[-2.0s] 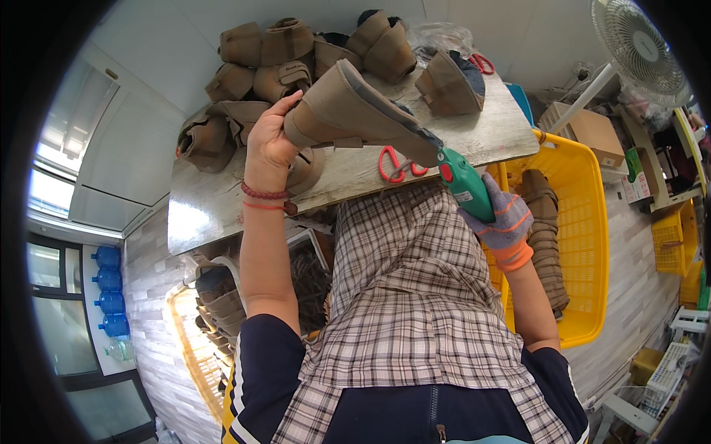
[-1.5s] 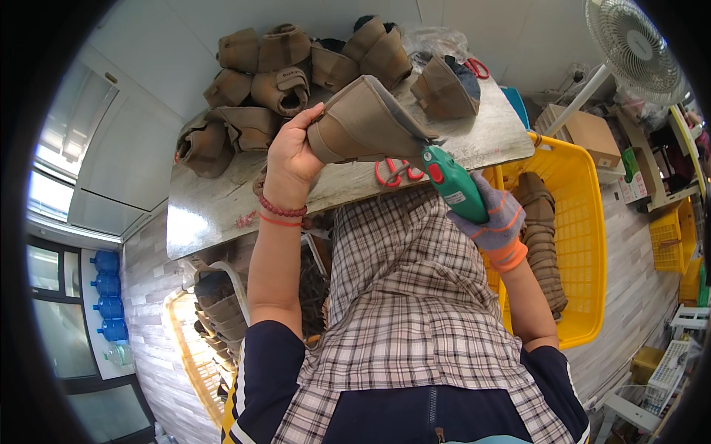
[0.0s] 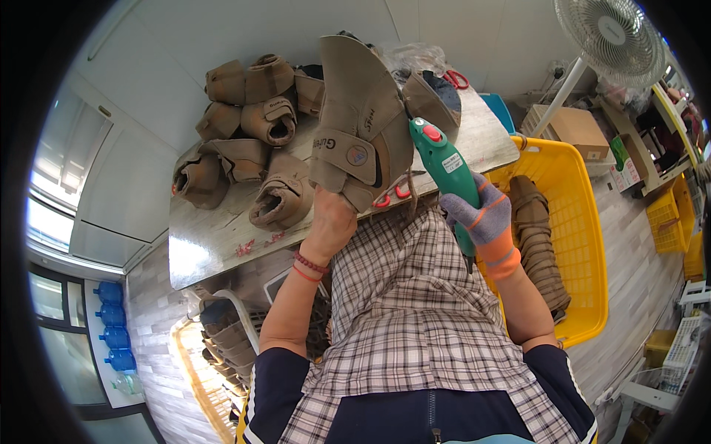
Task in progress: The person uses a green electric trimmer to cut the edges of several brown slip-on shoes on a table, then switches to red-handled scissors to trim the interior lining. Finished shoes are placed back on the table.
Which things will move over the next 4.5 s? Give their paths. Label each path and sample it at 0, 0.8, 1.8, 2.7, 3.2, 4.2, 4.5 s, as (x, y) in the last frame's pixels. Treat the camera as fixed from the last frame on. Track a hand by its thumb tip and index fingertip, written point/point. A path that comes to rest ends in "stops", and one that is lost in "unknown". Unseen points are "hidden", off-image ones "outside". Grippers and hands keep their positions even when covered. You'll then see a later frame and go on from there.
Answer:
green electric trimmer: (447, 169) (493, 186) (512, 198) (465, 211) (464, 199) (481, 175) (487, 173)
brown fur-lined shoe upper: (358, 128) (336, 143) (344, 141) stops
brown fur-lined shoe upper: (433, 102) (433, 102) (407, 119) (376, 146) (384, 133) (408, 111) (414, 119)
left hand: (355, 200)/(368, 181) (323, 175)/(329, 167) (357, 90)/(379, 94) (331, 122)/(352, 123) (344, 125)/(364, 116) (399, 182)/(407, 168) (396, 192)/(400, 187)
right hand: (444, 200)/(447, 177) (491, 203)/(494, 197) (501, 223)/(523, 197) (463, 235)/(486, 200) (459, 231)/(481, 192) (473, 206)/(484, 183) (480, 198)/(485, 182)

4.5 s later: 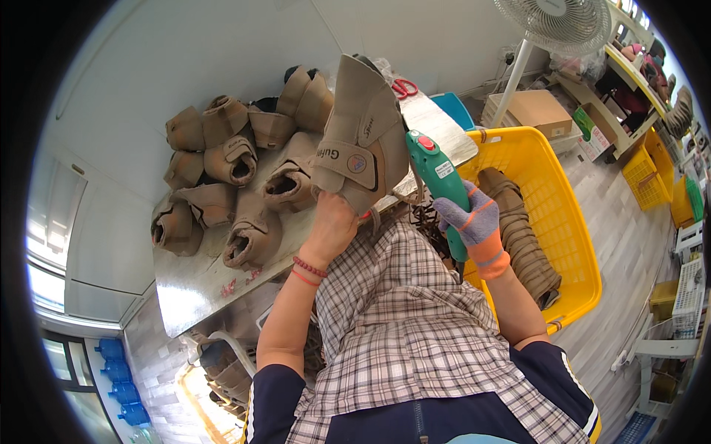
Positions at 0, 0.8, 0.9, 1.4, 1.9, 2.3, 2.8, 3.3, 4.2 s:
green electric trimmer: (440, 178) (455, 178) (450, 181) (428, 201) (428, 206) (428, 208) (430, 207) (432, 211) (450, 206)
brown fur-lined shoe upper: (361, 139) (320, 196) (321, 198) (313, 216) (311, 217) (316, 209) (310, 204) (235, 182) (238, 188)
left hand: (357, 213)/(360, 207) (330, 244)/(325, 230) (321, 251)/(317, 238) (293, 265)/(294, 252) (294, 258)/(278, 245) (284, 252)/(278, 238) (288, 236)/(271, 218) (216, 212)/(201, 198) (294, 201)/(287, 188)
right hand: (436, 204)/(441, 186) (446, 190)/(449, 185) (441, 194)/(447, 187) (420, 221)/(431, 205) (422, 228)/(433, 209) (423, 227)/(432, 209) (425, 227)/(435, 211) (431, 226)/(437, 215) (449, 226)/(455, 222)

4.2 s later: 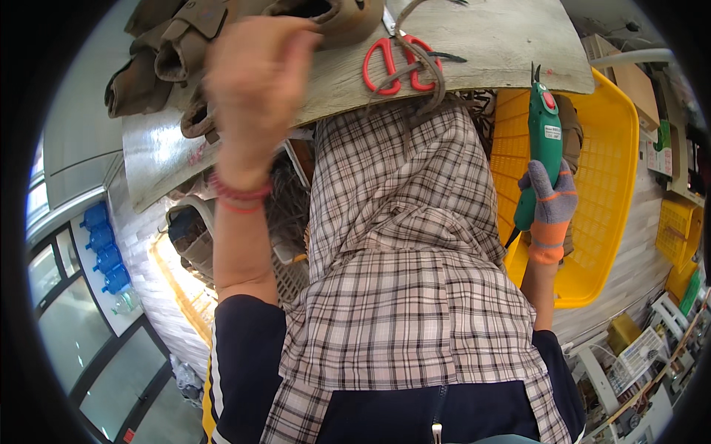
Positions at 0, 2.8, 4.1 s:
green electric trimmer: (544, 135) outside (475, 12)
left hand: (305, 39)/(296, 16) (411, 64)/(409, 41) (398, 61)/(397, 38)
right hand: (534, 161)/(538, 155) (464, 51)/(486, 24) (509, 184)/(505, 178)

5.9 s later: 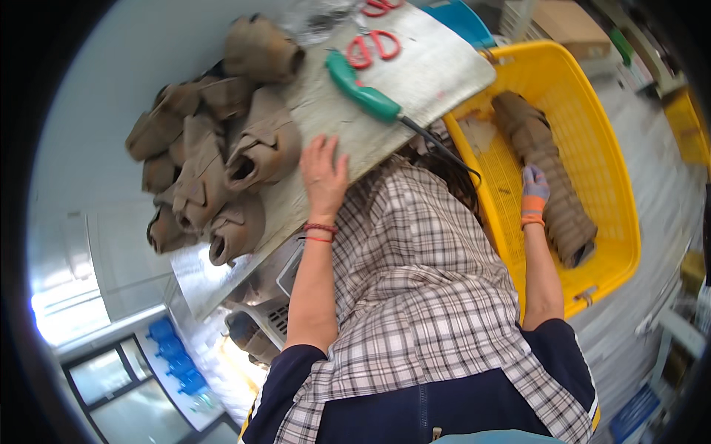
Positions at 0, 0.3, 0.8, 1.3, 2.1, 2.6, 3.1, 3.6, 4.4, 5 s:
red-handled scissors: (370, 43) (370, 43) (370, 38) (395, 49) (395, 53) (450, 46) (388, 185) (331, 218) (379, 214) (360, 275)
brown fur-lined shoe upper: (202, 178) (202, 178) (202, 178) (202, 178) (202, 178) (243, 158) (320, 194) (320, 203) (297, 238) (322, 284)
left hand: (344, 158)/(334, 139) (350, 153)/(338, 135) (346, 168)/(336, 150) (221, 147)/(220, 140) (249, 188)/(244, 175) (212, 207)/(213, 194) (265, 250)/(275, 236) (272, 254)/(283, 238) (282, 259)/(287, 247) (229, 259)/(217, 250)
right hand: (527, 169)/(525, 168) (406, 51)/(406, 46) (381, 47)/(395, 34) (415, 59)/(420, 42) (412, 64)/(416, 44) (447, 59)/(453, 49) (404, 191)/(405, 156) (359, 213)/(346, 186) (382, 239)/(390, 200) (354, 290)/(359, 263)

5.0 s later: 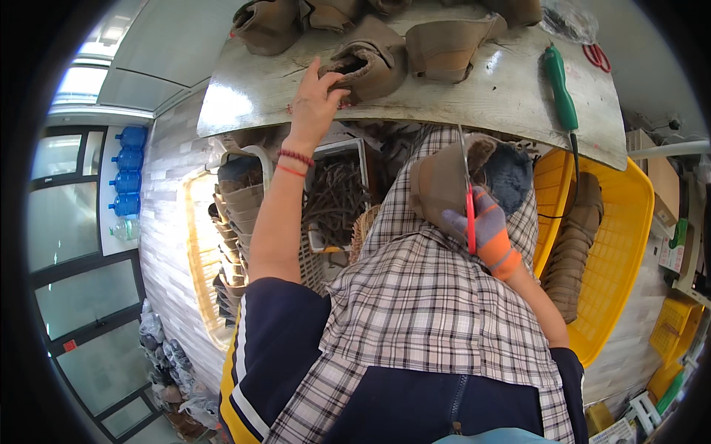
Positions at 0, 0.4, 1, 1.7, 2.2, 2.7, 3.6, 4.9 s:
red-handled scissors: (469, 202) (541, 200) (547, 147) (589, 209) (505, 203) (560, 228) (481, 102) (640, 207)
brown fur-lined shoe upper: (447, 48) (447, 48) (447, 48) (447, 48) (447, 48) (452, 39) (459, 83) (601, 171)
brown fur-lined shoe upper: (367, 64) (358, 44) (499, 108) (555, 184) (490, 195) (506, 204) stops
left hand: (338, 85)/(337, 66) (263, 83)/(277, 64) (388, 91)/(412, 83) (392, 155)/(396, 158) (435, 168)/(440, 162) (409, 64)/(424, 57) (366, 101)/(373, 95) (479, 106)/(489, 97)
right hand: (448, 210)/(462, 193) (518, 199)/(526, 188) (560, 170)/(575, 147) (546, 203)/(571, 178) (472, 208)/(482, 185) (543, 225)/(542, 213) (510, 118)/(511, 96) (586, 183)/(612, 165)

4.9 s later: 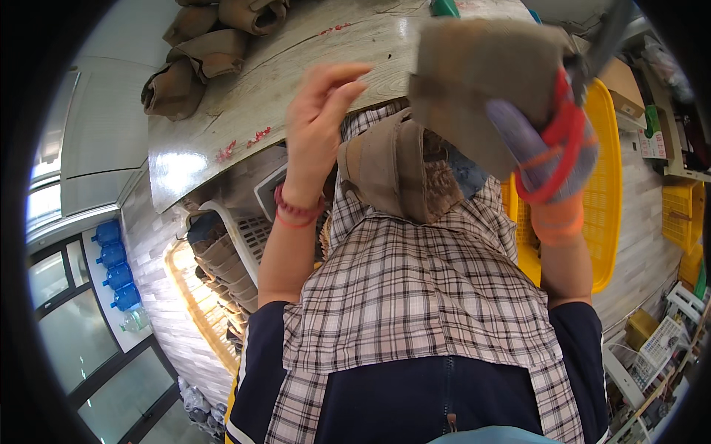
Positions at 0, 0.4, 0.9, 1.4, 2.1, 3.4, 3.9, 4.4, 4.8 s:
red-handled scissors: (569, 105) (487, 185) (559, 102) (510, 64) (511, 87) (515, 50) (516, 52) (511, 49) (506, 47)
brown fur-lined shoe upper: (483, 89) (483, 124) (465, 65) (442, 35) (434, 51) stops
left hand: (350, 89)/(358, 75) (335, 147)/(348, 135) (382, 58)/(391, 49) (433, 29)/(428, 22) (419, 53)/(413, 51) (424, 57)/(417, 52) stops
right hand: (487, 110)/(513, 75) (451, 173)/(463, 152) (513, 107)/(499, 52) (495, 61)/(486, 50) (506, 116)/(532, 94) (514, 74)/(551, 54) (519, 72)/(551, 53) (516, 74)/(548, 49) (516, 71)/(548, 47)

